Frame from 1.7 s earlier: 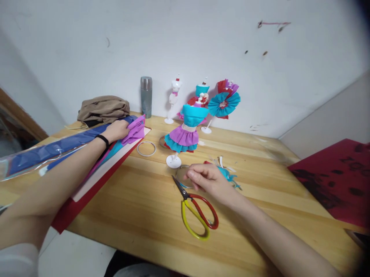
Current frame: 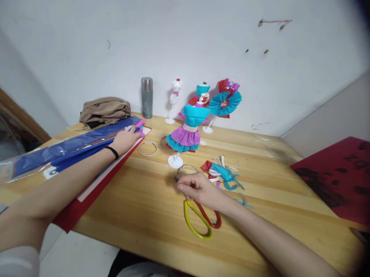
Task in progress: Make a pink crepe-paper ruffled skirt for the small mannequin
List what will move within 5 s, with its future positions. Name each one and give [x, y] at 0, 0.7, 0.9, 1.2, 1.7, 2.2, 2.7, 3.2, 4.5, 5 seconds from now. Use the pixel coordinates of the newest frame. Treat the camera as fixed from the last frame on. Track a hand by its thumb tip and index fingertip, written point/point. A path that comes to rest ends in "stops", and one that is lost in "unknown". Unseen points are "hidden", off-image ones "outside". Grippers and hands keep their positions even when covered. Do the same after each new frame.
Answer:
pale pink crepe paper sheet: [107, 171] [107, 171] [107, 171] [107, 171] [103, 168] [100, 165] [97, 163] [100, 164] [111, 191] [157, 209]
stack of colored crepe paper sheets: [95, 160] [95, 162] [95, 162] [94, 162] [94, 158] [94, 165] [92, 164] [89, 166] hidden [94, 160]
left hand: [138, 136]/[142, 132] [140, 143]/[137, 132] [137, 141]/[137, 132] [133, 142]/[136, 132] [131, 139]/[139, 135] [126, 138]/[137, 127] [123, 135]/[136, 126] [126, 134]/[135, 125] unknown
right hand: [175, 187]/[185, 197] [175, 193]/[183, 201] [174, 194]/[182, 202] [174, 195]/[182, 203] [174, 196]/[181, 204] [172, 196]/[174, 204] [113, 169]/[112, 172] [116, 147]/[115, 152] [123, 158]/[126, 163] [167, 180]/[163, 177]

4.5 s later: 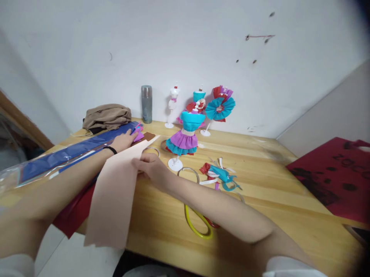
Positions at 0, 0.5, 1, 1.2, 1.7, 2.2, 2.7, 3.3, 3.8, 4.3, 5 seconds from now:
pale pink crepe paper sheet: [116, 192] [158, 208] [163, 193] [170, 182] [147, 92] [189, 173] [192, 154] [192, 148] [161, 109] [146, 120] [175, 154]
stack of colored crepe paper sheets: hidden [98, 164] [124, 162] stops
right hand: [127, 161]/[129, 166] [168, 181]/[164, 178] [185, 184]/[178, 182] [191, 181]/[184, 181] [191, 164]/[194, 167] [204, 169]/[206, 177] [223, 158]/[219, 152] [224, 132]/[225, 139] [178, 176]/[173, 173] [194, 170]/[194, 170] [209, 172]/[209, 173]

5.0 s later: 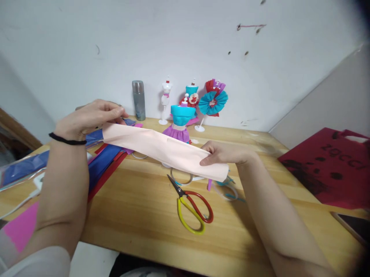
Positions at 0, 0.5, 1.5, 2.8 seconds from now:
pale pink crepe paper sheet: [165, 150] [177, 171] [175, 147] [146, 187]
left hand: [129, 111]/[127, 118] [157, 155]/[162, 144] [162, 147]/[154, 151] [166, 255]/[158, 250]
right hand: [201, 167]/[201, 168] [194, 179]/[198, 179] [214, 158]/[214, 158] [180, 167]/[183, 168]

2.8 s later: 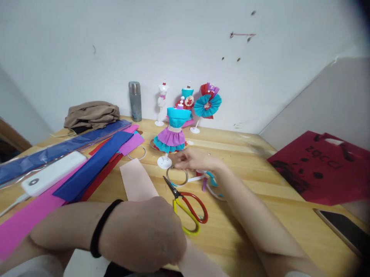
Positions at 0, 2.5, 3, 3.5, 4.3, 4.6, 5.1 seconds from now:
pale pink crepe paper sheet: [142, 189] [167, 200] [147, 175] [144, 187] [148, 188] stops
white tape roll with teal patch: [177, 175] [179, 175] [178, 176] [190, 167] [194, 163] [189, 161] [177, 149]
left hand: [162, 257]/[154, 252] [166, 188]/[158, 194] [151, 162]/[144, 164] [151, 176]/[153, 174] [178, 163]/[182, 164] [179, 169]/[176, 172] [167, 158]/[163, 162]
right hand: [175, 168]/[179, 170] [188, 182]/[182, 182] [189, 185]/[186, 186] [201, 177]/[204, 174] [211, 173]/[207, 168] [206, 163]/[200, 157] [196, 166]/[191, 162]

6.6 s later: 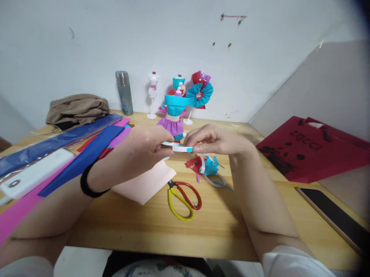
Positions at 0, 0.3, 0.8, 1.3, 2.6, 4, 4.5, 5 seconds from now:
white tape roll with teal patch: [180, 148] [190, 144] [190, 144] [190, 144] [169, 142] [170, 145] [170, 146] [166, 144]
left hand: [170, 149]/[170, 149] [178, 153]/[183, 145] [169, 135]/[172, 135] [174, 146]/[177, 145] [169, 143]/[170, 143] [168, 143]/[154, 154] [169, 146]/[155, 154] [160, 141]/[148, 147]
right hand: [192, 153]/[190, 157] [202, 150]/[196, 153] [211, 149]/[201, 152] [210, 150]/[200, 153] [173, 147]/[177, 154] [173, 147]/[185, 156] [170, 150]/[179, 158] [177, 144]/[166, 138]

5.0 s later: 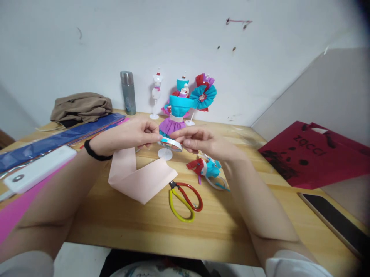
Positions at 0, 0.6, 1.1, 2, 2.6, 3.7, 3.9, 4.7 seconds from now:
pale pink crepe paper sheet: [139, 181] [139, 181] [139, 181] [139, 181] [139, 181] [139, 181] [142, 182] [146, 153]
white tape roll with teal patch: [170, 144] [170, 150] [151, 145] [163, 149] [158, 156] [161, 144] [163, 146] hidden
small mannequin in teal top and purple ruffled skirt: [176, 121] [176, 121] [175, 122] [187, 120] stops
left hand: [164, 140]/[152, 146] [166, 148]/[156, 153] [152, 146]/[138, 148] [160, 151]/[156, 153] [158, 157]/[153, 159] [151, 157]/[142, 159] [155, 168]/[147, 164] [151, 149]/[152, 147]
right hand: [182, 143]/[170, 138] [183, 145]/[177, 142] [174, 151]/[175, 152] [174, 144]/[174, 148] [177, 153]/[182, 157] [170, 151]/[169, 154] [172, 152]/[169, 154] [159, 148]/[157, 147]

